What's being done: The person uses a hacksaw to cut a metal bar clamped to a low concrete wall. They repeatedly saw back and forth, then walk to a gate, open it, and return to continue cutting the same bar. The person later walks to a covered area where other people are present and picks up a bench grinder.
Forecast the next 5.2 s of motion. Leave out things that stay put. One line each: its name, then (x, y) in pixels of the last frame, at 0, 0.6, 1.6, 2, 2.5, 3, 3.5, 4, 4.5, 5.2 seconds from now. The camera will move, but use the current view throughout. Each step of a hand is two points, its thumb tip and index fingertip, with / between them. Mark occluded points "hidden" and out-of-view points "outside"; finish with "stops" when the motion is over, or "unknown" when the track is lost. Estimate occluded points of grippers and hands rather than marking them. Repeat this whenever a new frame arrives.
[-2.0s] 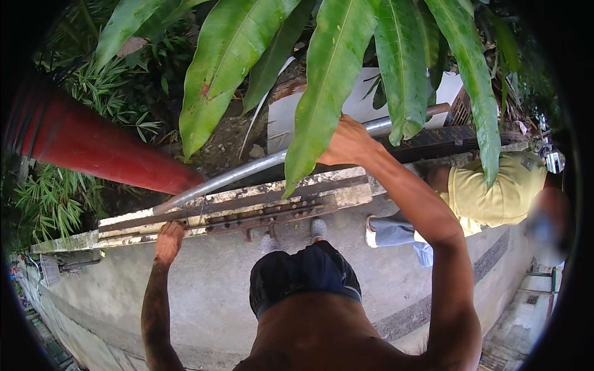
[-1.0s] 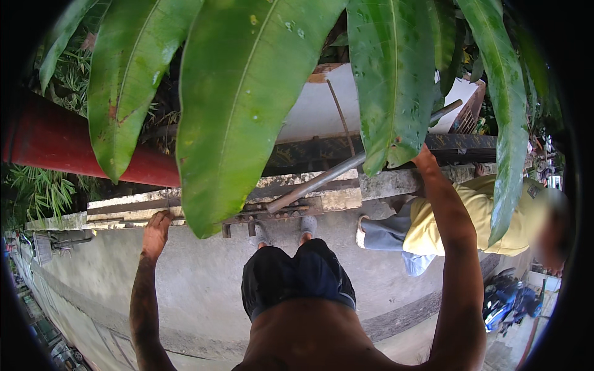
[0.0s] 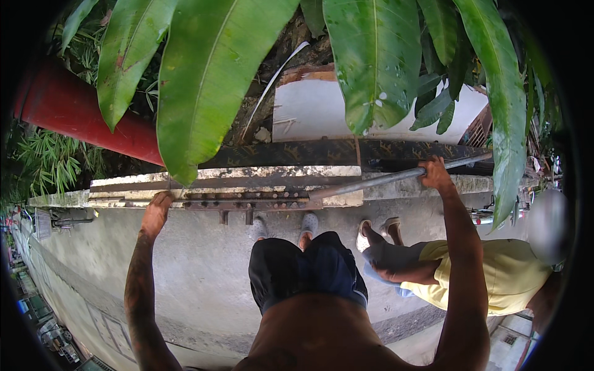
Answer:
long silver metal pipe with rusty ends: (407, 173) (395, 193) (392, 218) (392, 216) (402, 220) (382, 244) (304, 321) (309, 320) (270, 315) (276, 310)
left hand: (166, 206)/(172, 198) (167, 205)/(173, 198) (165, 205)/(173, 196) (165, 203)/(167, 192) (396, 222)/(398, 216) (382, 255)/(381, 252) (301, 305)/(303, 302) (303, 312)/(308, 308) (265, 316)/(269, 313) (266, 330)/(268, 327)
right hand: (423, 178)/(420, 165) (413, 197)/(412, 188) (406, 224)/(412, 219) (402, 226)/(411, 219) (402, 222)/(406, 216) (410, 274)/(413, 272) (304, 358)/(312, 360) (304, 363)/(303, 364) (249, 352)/(252, 359) (256, 351)/(260, 358)

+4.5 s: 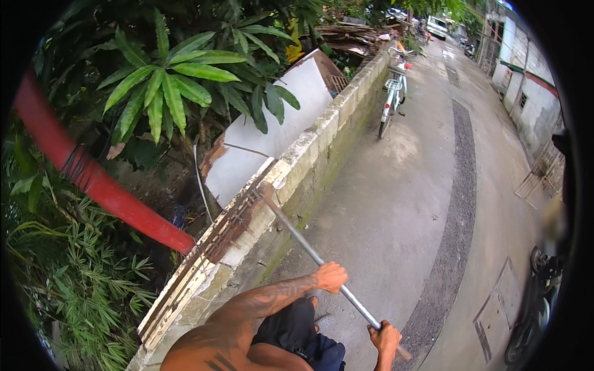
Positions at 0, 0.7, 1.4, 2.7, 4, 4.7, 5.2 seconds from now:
long silver metal pipe with rusty ends: (336, 282) (340, 280) (332, 268) (340, 297) (332, 324) (345, 289) (325, 262)
left hand: (334, 285)/(333, 281) (352, 296)/(350, 294) (348, 285)/(346, 283) (328, 286)/(328, 281) (309, 278)/(306, 271) (275, 259)/(273, 254) (305, 249)/(306, 252)
right hand: (370, 328)/(380, 331) (370, 320)/(384, 323) (367, 307)/(381, 311) (366, 341)/(373, 345) (334, 345)/(339, 347) (359, 352)/(370, 359) (352, 316)/(364, 324)

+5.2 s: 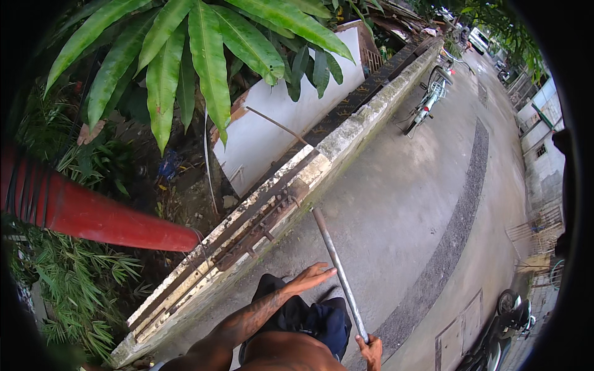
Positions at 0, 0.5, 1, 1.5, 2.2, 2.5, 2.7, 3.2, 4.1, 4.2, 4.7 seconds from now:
long silver metal pipe with rusty ends: (341, 275) (331, 265) (331, 258) (348, 246) (377, 278) (413, 249) (415, 228) (382, 193) (377, 198) (377, 198) (379, 186)
thin steel rebar rod: (217, 252) (217, 252) (217, 252) (214, 259) (216, 264) (198, 266) (189, 266) (213, 279) (301, 311) (305, 303) (318, 232)
left hand: (332, 269)/(329, 268) (333, 253)/(335, 256) (221, 263)/(221, 265) (186, 271)/(176, 267) (201, 281)/(197, 276) (189, 277)/(183, 274) (181, 276)/(173, 272) (234, 327)/(238, 333) (260, 364)/(269, 340) (263, 354)/(274, 329) (302, 248)/(301, 226)
right hand: (356, 336)/(363, 343) (362, 318)/(370, 322) (369, 310)/(375, 313) (393, 281)/(395, 284) (405, 321)/(405, 318) (394, 272)/(398, 282) (395, 245)/(398, 255) (382, 209)/(390, 210) (385, 202)/(386, 196) (387, 202)/(387, 196) (389, 190)/(391, 181)

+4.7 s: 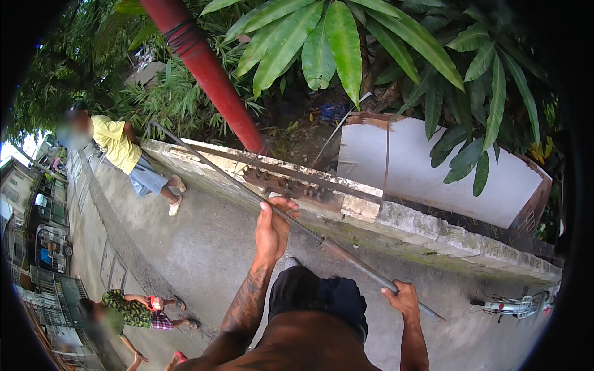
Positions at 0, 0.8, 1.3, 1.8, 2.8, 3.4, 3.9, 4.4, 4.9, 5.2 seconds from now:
long silver metal pipe with rusty ends: (381, 280) (418, 255) (429, 210) (430, 221) (424, 232) (426, 230) (414, 239) (402, 229) (404, 231) (408, 236)
thin steel rebar rod: (269, 204) (328, 200) (325, 188) (316, 192) (324, 198) (323, 201) (321, 204) (313, 197) stops
left hand: (258, 202)/(278, 197) (311, 190)/(322, 192) (305, 184)/(318, 191) (302, 184)/(309, 189) (278, 180)/(281, 180) (277, 185)/(276, 184) (275, 188)/(277, 187) (283, 176)/(282, 177) (285, 182)/(281, 182) (282, 181)/(279, 180)
right hand: (379, 292)/(392, 292) (418, 267)/(436, 270) (428, 219)/(450, 214) (428, 229)/(453, 229) (417, 238)/(431, 236) (422, 234)/(433, 233) (409, 243)/(423, 241) (392, 234)/(407, 234) (388, 234)/(406, 232) (419, 249)/(432, 244)

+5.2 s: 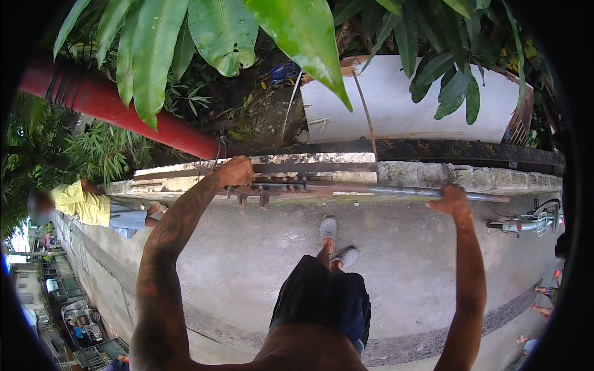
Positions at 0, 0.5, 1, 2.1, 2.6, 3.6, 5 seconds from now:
long silver metal pipe with rusty ends: (413, 191) (415, 186) (418, 189) (357, 296) (295, 299) (301, 300) (304, 297)
left hand: (253, 178)/(250, 178) (245, 181)/(242, 177) (242, 184)/(242, 179) (353, 297)/(356, 292) (294, 299)/(297, 296) (288, 326)/(287, 323) (302, 301)/(303, 300)
right hand: (429, 203)/(441, 192) (446, 192)/(452, 186) (448, 194)/(453, 193) (356, 337)/(382, 334) (276, 346)/(277, 352) (275, 365)/(278, 368) (289, 357)/(291, 362)

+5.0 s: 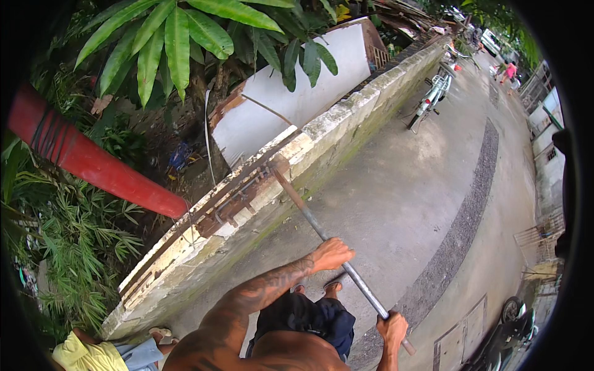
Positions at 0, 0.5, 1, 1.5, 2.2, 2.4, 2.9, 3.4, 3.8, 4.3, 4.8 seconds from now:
long silver metal pipe with rusty ends: (340, 260) (344, 259) (263, 135) (331, 178) (339, 234) (355, 127) (296, 207) (309, 193) (337, 159) (344, 101) (344, 106)
thin steel rebar rod: (265, 166) (265, 166) (263, 175) (280, 168) (264, 168) (259, 168) (206, 101) (231, 126) (226, 162) (208, 210) (234, 224)
left hand: (341, 260)/(341, 258) (343, 261)/(345, 256) (305, 152)/(270, 122) (322, 167)/(317, 161) (308, 193)/(313, 183) (292, 139)/(291, 128) (275, 189)/(280, 182) (258, 188)/(252, 160) (229, 152)/(219, 136) (227, 208)/(234, 212) (247, 219)/(256, 222)
right hand: (383, 318)/(388, 320) (382, 317)/(391, 319) outside (526, 247)/(546, 218) (450, 330)/(459, 327) unknown

